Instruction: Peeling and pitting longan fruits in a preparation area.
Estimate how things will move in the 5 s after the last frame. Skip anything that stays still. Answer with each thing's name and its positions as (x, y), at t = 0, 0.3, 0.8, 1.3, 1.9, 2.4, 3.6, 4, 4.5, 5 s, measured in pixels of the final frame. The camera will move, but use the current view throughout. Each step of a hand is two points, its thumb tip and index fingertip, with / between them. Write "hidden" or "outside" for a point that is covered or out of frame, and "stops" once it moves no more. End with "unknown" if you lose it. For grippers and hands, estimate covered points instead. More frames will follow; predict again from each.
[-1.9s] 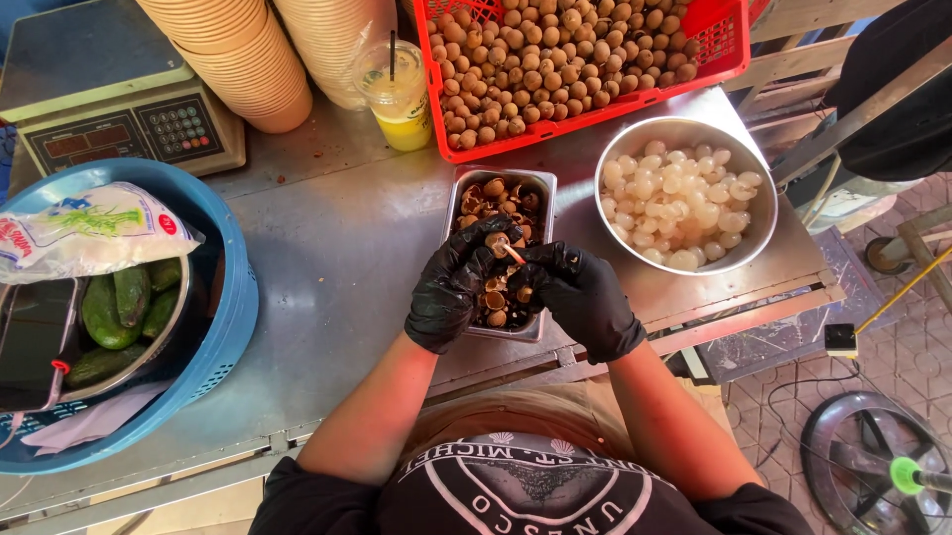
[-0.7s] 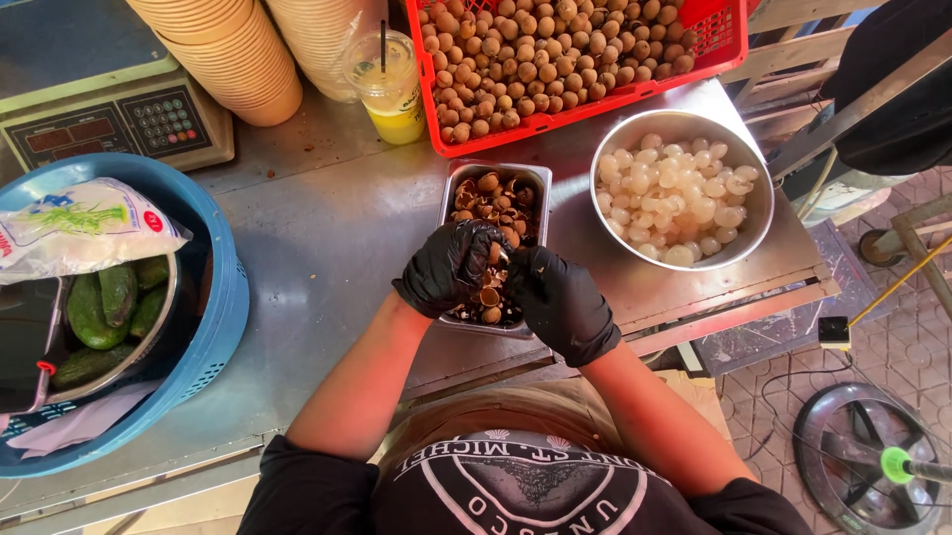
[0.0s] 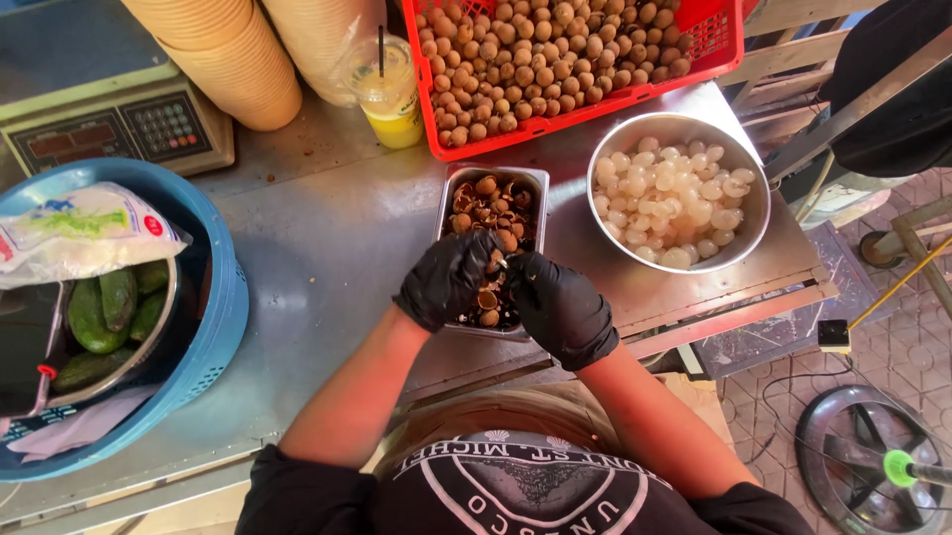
thin wooden-handled pitting tool: (506, 263) hidden hidden hidden hidden (498, 264) (529, 219) (518, 231) (588, 258) (598, 271)
longan fruit: (495, 259) (493, 263) (499, 272) (503, 272) (499, 274) (479, 259) (501, 229) (495, 238) (630, 163) hidden
left hand: (485, 243)/(497, 243) (496, 236)/(484, 262) (498, 255)/(496, 263) (503, 279)/(517, 264) (503, 249)/(501, 272) (482, 257)/(492, 236) (465, 243)/(466, 224) (479, 240)/(474, 214) (475, 179)/(481, 155) (514, 35)/(523, 18)
right hand: (513, 285)/(508, 252) (507, 286)/(502, 239) (511, 288)/(507, 263) (513, 283)/(511, 276) (519, 271)/(514, 282) (503, 264)/(509, 276) (514, 230)/(508, 217) (501, 251)/(496, 227) (644, 192)/(639, 163) (626, 200)/(587, 185)

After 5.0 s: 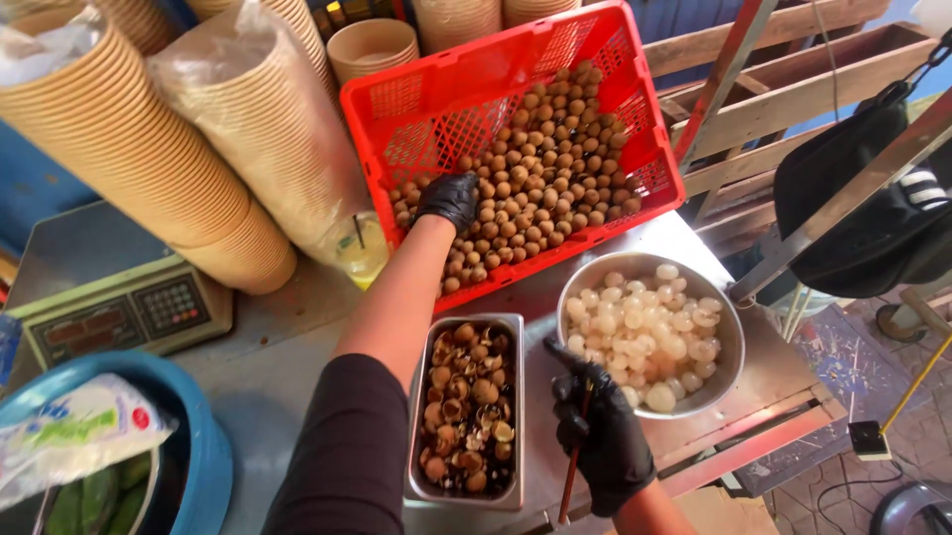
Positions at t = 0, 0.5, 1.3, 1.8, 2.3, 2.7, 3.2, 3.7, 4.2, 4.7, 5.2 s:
thin wooden-handled pitting tool: (576, 443) (550, 453) (520, 455) (581, 503) (542, 452) (518, 420) (502, 445) (528, 409) (501, 427) (480, 450) (486, 472)
longan fruit: hidden (472, 271) (491, 424) (490, 451) (482, 436) (471, 448) (477, 447) (481, 441) (463, 437) (463, 443) (467, 462)
left hand: (478, 199)/(484, 184) (469, 273)/(472, 255) (482, 427)/(496, 406) (487, 461)/(497, 431) (475, 437)/(485, 406) (463, 456)/(478, 428) (465, 468)/(473, 422) (472, 457)/(478, 418) (455, 447)/(458, 418) (463, 453)/(466, 422) (476, 485)/(472, 455)
right hand: (591, 367)/(554, 348) (531, 417)/(508, 376) (526, 476)/(511, 428) (527, 494)/(503, 454) (515, 469)/(504, 455) (524, 429)/(517, 380) (490, 458)/(485, 436) (512, 417)/(502, 420) (503, 451)/(498, 419) (490, 473)/(489, 446) (492, 484)/(487, 464)

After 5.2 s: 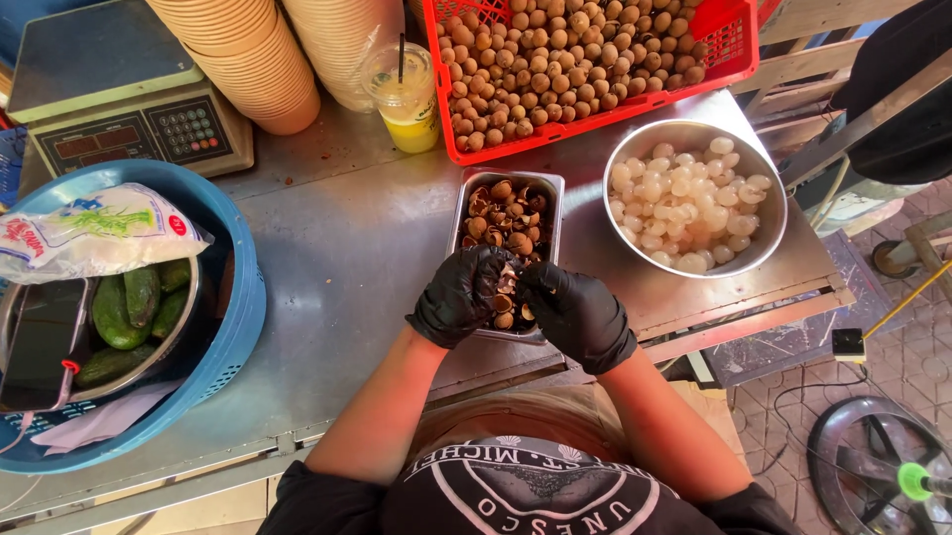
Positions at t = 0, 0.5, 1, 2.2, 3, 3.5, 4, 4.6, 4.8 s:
thin wooden-handled pitting tool: (524, 282) (573, 317) (576, 319) (515, 277) (538, 260) (521, 263) (640, 286) (575, 296) (580, 295)
left hand: (511, 296)/(512, 269) (505, 258)/(488, 288) (505, 264)/(498, 271) (494, 247)/(508, 275) (504, 265)/(508, 261) (498, 254)/(490, 243) (457, 236)/(470, 221) (423, 410)/(432, 395) (420, 405)/(426, 399)
right hand: (528, 293)/(526, 274) (518, 303)/(519, 298) (521, 301)/(518, 275) (528, 273)/(516, 274) (526, 284)/(527, 264) (510, 282)/(516, 245) (690, 222)/(660, 192) (587, 238)/(559, 203) (592, 237)/(568, 205)

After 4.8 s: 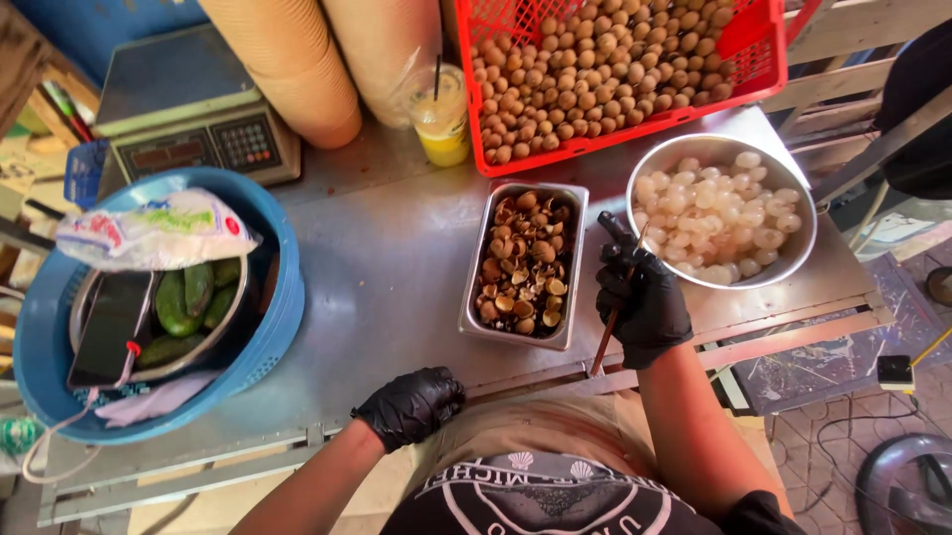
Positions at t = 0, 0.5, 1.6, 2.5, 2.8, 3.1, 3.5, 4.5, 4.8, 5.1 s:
thin wooden-handled pitting tool: (616, 309) (637, 297) (628, 283) (565, 259) (567, 273) (619, 315) (596, 300) (544, 263) (544, 267) (551, 279)
longan fruit: hidden hidden (601, 88) (534, 243) (535, 250) (538, 266) (538, 271) (529, 248) (530, 258) (535, 272)
left hand: (450, 409)/(456, 404) (531, 154)/(537, 141) (592, 86)/(604, 74) (522, 242)/(538, 221) (519, 254)/(539, 237) (523, 267)/(534, 249) (531, 270)/(541, 255) (513, 270)/(529, 226) (522, 273)/(536, 240) (529, 281)/(543, 253)
right hand: (630, 252)/(607, 219) (646, 239)/(628, 216) (630, 240)/(604, 220) (573, 297)/(575, 238) (570, 306)/(572, 260) (572, 304)/(559, 269) (569, 283)/(558, 247) (557, 286)/(553, 270) (553, 288)/(553, 271) (551, 298)/(551, 275)

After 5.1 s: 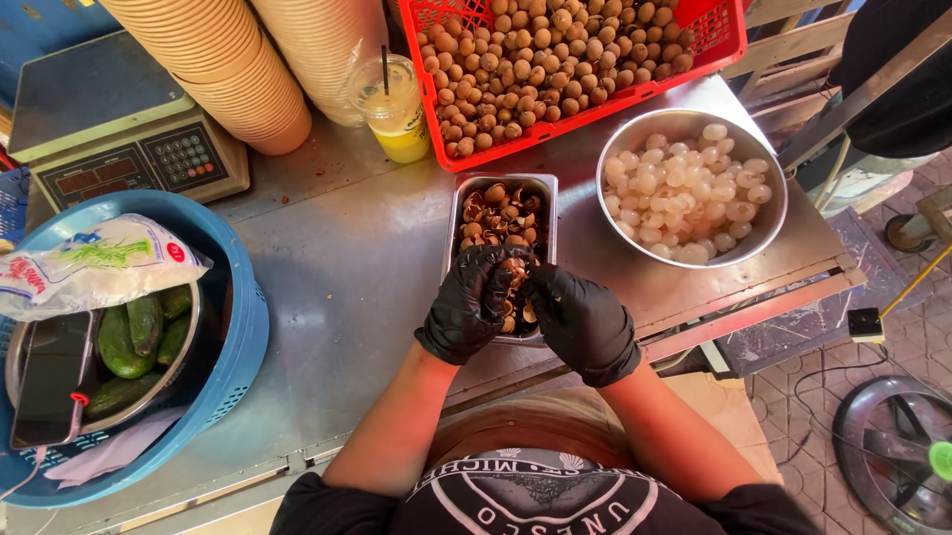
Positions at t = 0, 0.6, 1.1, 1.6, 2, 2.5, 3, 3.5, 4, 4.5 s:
thin wooden-handled pitting tool: (530, 276) (581, 319) hidden hidden hidden (527, 273) (525, 275) (522, 278) (631, 280) (611, 283)
longan fruit: (513, 270) (502, 286) (509, 287) (509, 274) (509, 261) (519, 271) (514, 274) (507, 287) (664, 218) hidden
left hand: (508, 280)/(519, 251) (500, 288)/(500, 284) (510, 275)/(506, 291) (464, 258)/(468, 260) (506, 265)/(494, 236) (516, 281)/(520, 262) (513, 275)/(522, 266) (504, 290)/(515, 280) (491, 249)/(487, 213) (597, 33)/(599, 4)
right hand: (532, 295)/(530, 273) (528, 302)/(521, 293) (525, 316)/(525, 301) (553, 292)/(544, 280) (542, 278)/(533, 270) (531, 286)/(529, 279) (536, 281)/(522, 279) (515, 299)/(513, 272) (692, 210)/(639, 191) (634, 210)/(599, 197)

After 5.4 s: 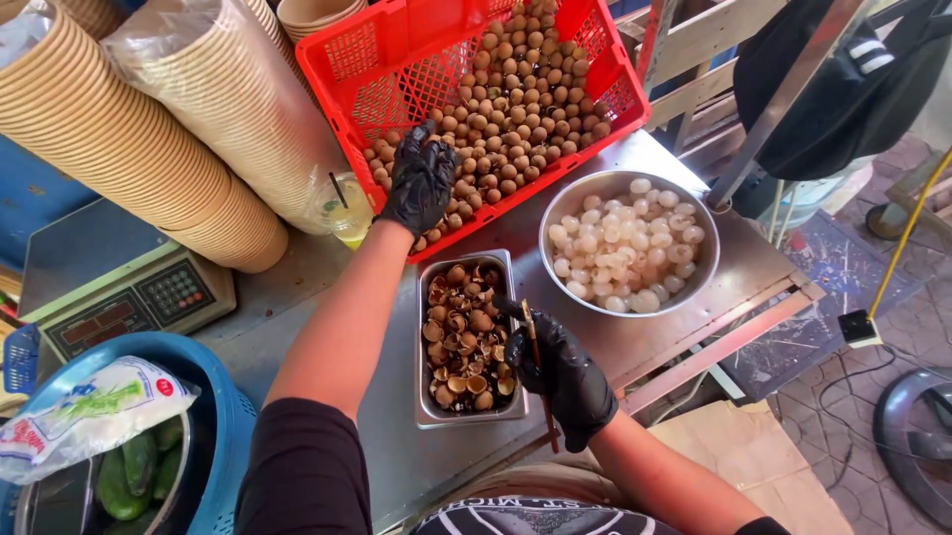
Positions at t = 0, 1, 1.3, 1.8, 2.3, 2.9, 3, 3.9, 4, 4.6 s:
thin wooden-handled pitting tool: (540, 374) (539, 413) (540, 405) (512, 391) (453, 372) (458, 367) (455, 372) (445, 389) (449, 386) hidden
left hand: (444, 149)/(437, 129) (423, 368)/(453, 344) (432, 368)/(454, 354) (427, 362)/(435, 355) (432, 369)/(448, 358) (426, 370)/(425, 344) (420, 372)/(420, 343) (432, 376)/(442, 365) (435, 380)/(440, 366) (449, 367)/(451, 371)
right hand: (538, 331)/(504, 307) (484, 414)/(441, 369) (484, 410)/(439, 370) (465, 382)/(427, 350) (445, 394)/(435, 344) (465, 388)/(463, 365) (466, 390)/(460, 372) (456, 416)/(443, 379) (462, 416)/(449, 380) (472, 398)/(475, 383)

